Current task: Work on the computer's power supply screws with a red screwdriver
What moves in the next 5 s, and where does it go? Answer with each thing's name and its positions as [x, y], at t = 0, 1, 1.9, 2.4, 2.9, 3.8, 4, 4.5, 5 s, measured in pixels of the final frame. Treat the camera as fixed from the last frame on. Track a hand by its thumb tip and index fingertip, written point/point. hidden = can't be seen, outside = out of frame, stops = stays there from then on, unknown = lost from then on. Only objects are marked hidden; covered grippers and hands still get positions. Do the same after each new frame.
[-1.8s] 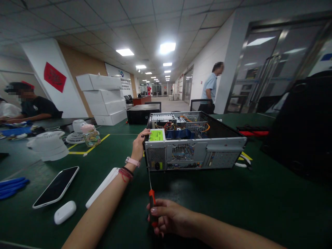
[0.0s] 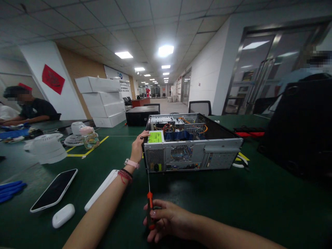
red and black screwdriver: [150, 201] [152, 200] [151, 202] [151, 201] [150, 200] [150, 201] [152, 205] [162, 201] [161, 201]
right hand: [152, 216]/[146, 209] [151, 218]/[152, 208] [151, 221]/[150, 209] [150, 221]/[151, 209] [151, 215]/[149, 208] [153, 216]/[148, 209] [154, 225]/[150, 216] [160, 214]/[157, 207] [160, 216]/[156, 208]

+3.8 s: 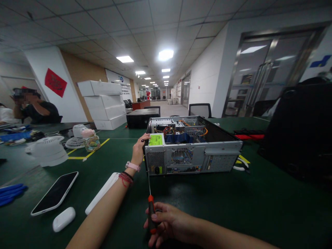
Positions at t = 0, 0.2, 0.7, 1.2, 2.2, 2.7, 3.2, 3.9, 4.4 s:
red and black screwdriver: [151, 203] [153, 208] [163, 204] [162, 204] [163, 204] [168, 204] stops
right hand: [153, 219]/[149, 212] [155, 228]/[151, 219] [161, 217]/[158, 210] [161, 219]/[156, 211] [160, 217]/[159, 212] [162, 218]/[165, 215] [166, 215]/[165, 213] [174, 222]/[164, 211] [174, 221]/[163, 212]

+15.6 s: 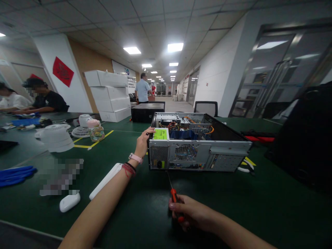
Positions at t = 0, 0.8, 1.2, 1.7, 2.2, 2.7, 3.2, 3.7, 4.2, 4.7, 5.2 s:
left hand: [147, 133]/[155, 133] [148, 133]/[156, 133] [147, 133]/[156, 133] [148, 133]/[155, 134] [147, 133]/[155, 133] [147, 133]/[155, 131] [136, 129]/[126, 114] [140, 130]/[137, 116] [149, 134]/[158, 132] stops

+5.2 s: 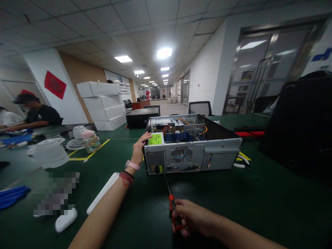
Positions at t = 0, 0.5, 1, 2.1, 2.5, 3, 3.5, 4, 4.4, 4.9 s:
right hand: [171, 214]/[170, 208] [173, 214]/[171, 208] [174, 212]/[173, 208] [174, 209]/[176, 207] [174, 210]/[175, 207] [173, 207]/[171, 206] [174, 209]/[170, 205] [174, 206]/[172, 207] [173, 209]/[175, 205] [174, 210]/[172, 206]

